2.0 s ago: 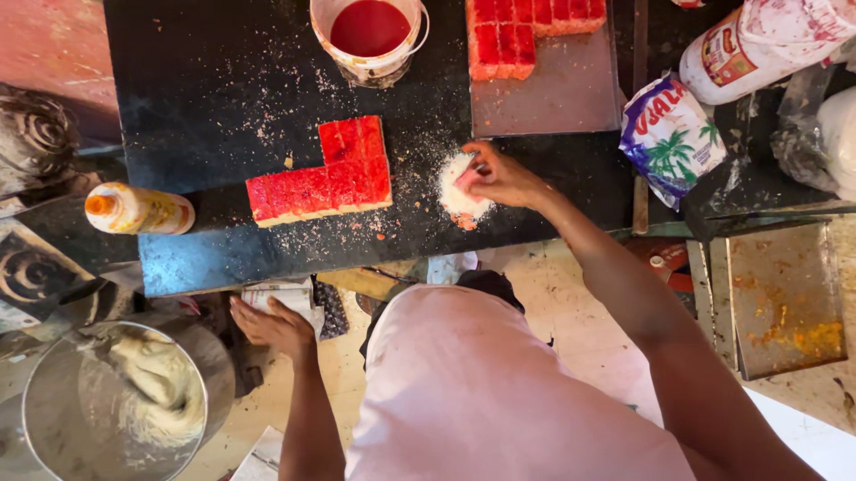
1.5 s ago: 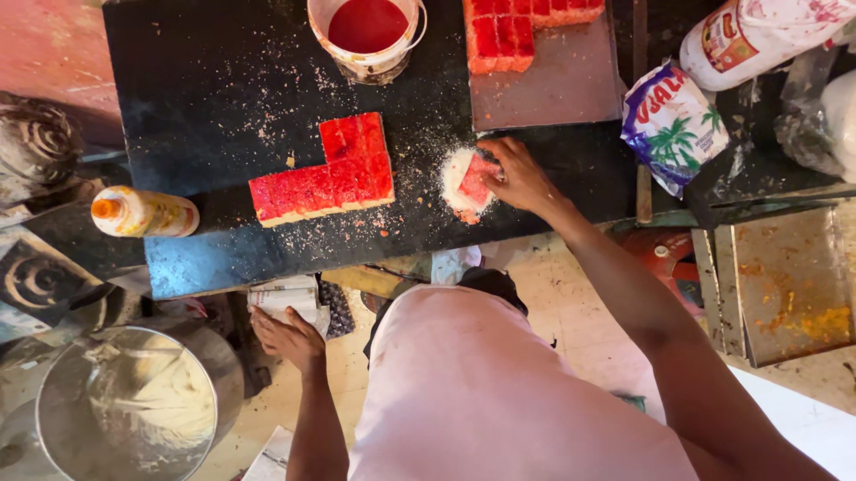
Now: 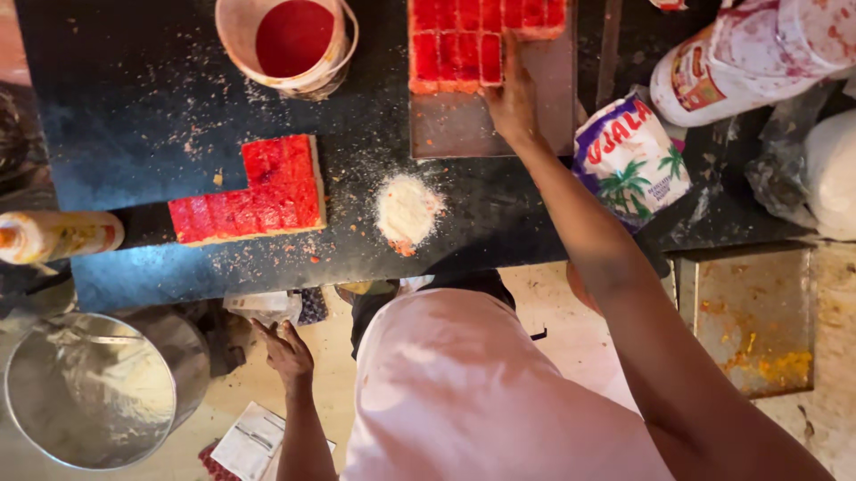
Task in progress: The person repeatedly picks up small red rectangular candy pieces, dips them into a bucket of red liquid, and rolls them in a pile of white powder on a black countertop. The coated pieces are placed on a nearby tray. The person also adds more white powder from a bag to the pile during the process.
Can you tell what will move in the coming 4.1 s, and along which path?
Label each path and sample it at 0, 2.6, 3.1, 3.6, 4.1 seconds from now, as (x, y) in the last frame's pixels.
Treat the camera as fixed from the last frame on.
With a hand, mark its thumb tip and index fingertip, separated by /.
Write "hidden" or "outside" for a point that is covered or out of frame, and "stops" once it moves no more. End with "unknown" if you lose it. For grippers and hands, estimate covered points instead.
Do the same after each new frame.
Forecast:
red rectangular cake piece: (254, 163) hidden hidden (281, 18) (291, 30)
left hand: (287, 322)/(250, 319) (172, 235)/(130, 226) (173, 233)/(131, 224) (174, 230)/(134, 221) (166, 233)/(125, 225)

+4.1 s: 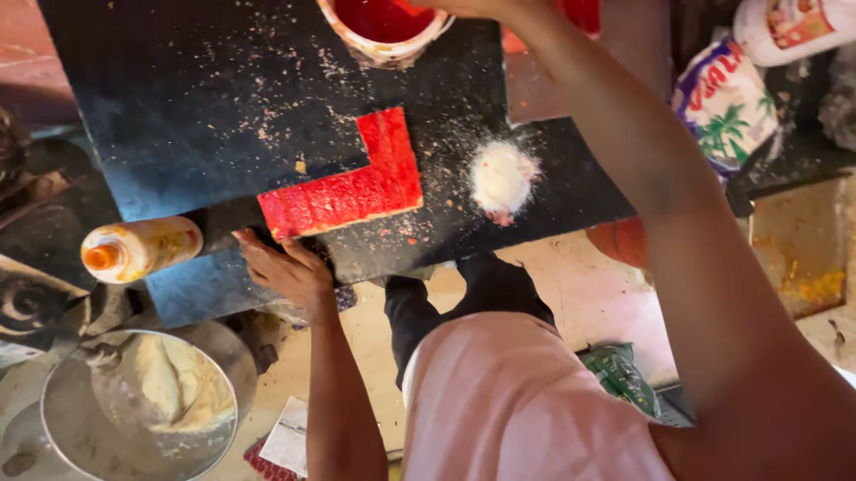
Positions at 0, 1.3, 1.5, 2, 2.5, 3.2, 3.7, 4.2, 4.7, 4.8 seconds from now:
red rectangular cake piece: (412, 5) (512, 186) (510, 183) (534, 178) (625, 31) (607, 17) stops
red rectangular cake piece: (372, 138) (372, 138) (372, 138) (372, 138) (372, 138) (372, 138) (372, 138) (348, 133) (324, 129) (322, 126)
left hand: (287, 239)/(240, 235) (297, 253)/(243, 255) (301, 251)/(246, 253) (299, 246)/(247, 248) (303, 233)/(253, 230) (304, 230)/(254, 227) (291, 233)/(244, 230) (289, 244)/(242, 242) stops
right hand: (414, 19)/(421, 5) (505, 201)/(500, 149) (501, 198)/(499, 147) (531, 188)/(534, 133) (608, 42)/(635, 17) (584, 62)/(617, 31) (557, 40)/(572, 22) (332, 162)/(359, 127) (329, 163)/(295, 89) (332, 157)/(286, 96)

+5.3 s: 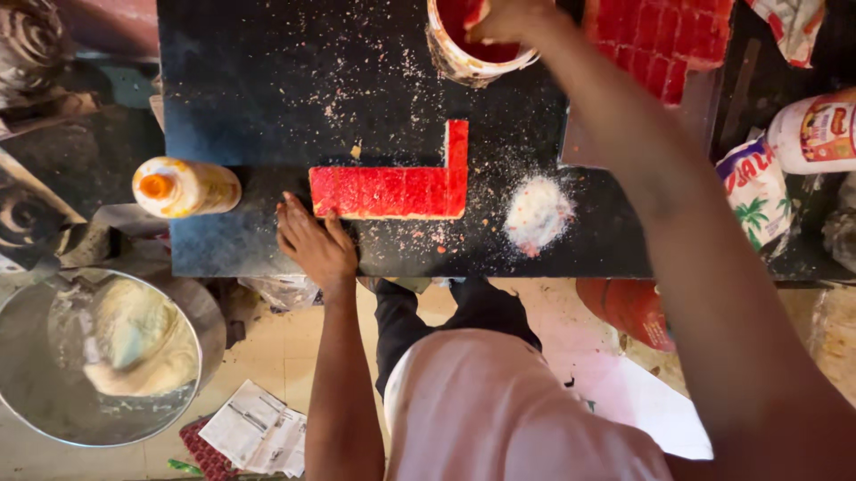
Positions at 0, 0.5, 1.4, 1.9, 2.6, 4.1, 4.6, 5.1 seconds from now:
red rectangular cake piece: (473, 15) (470, 29) (468, 27) (529, 206) (534, 209) hidden hidden (693, 90)
right hand: (472, 41)/(491, 19) (475, 26)/(482, 20) (473, 15)/(473, 6) (533, 219)/(531, 183) (542, 220)/(542, 167) (685, 107)/(688, 112) (640, 109)/(645, 102) unknown

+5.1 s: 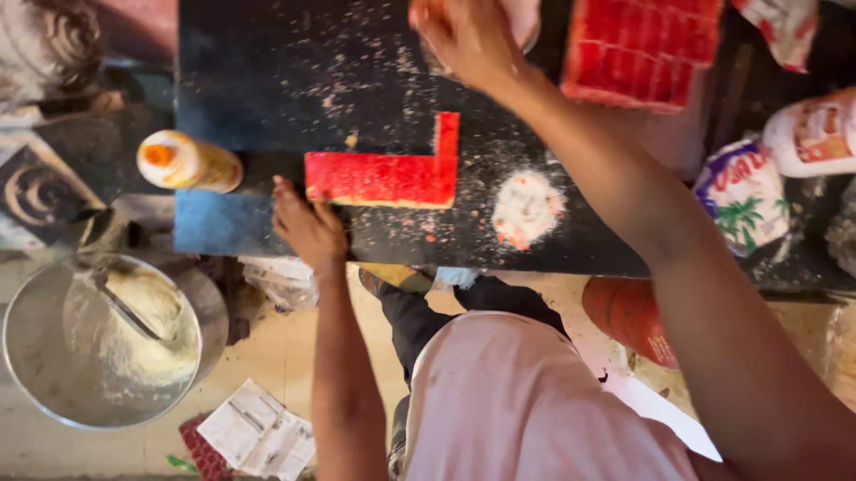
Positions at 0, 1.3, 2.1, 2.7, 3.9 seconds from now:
red rectangular cake piece: (447, 134) outside (470, 39) (491, 9) (537, 209)
left hand: (318, 193)/(278, 178) (329, 207)/(286, 192) (329, 205)/(289, 189) (330, 197)/(289, 182) (335, 199)/(293, 184)

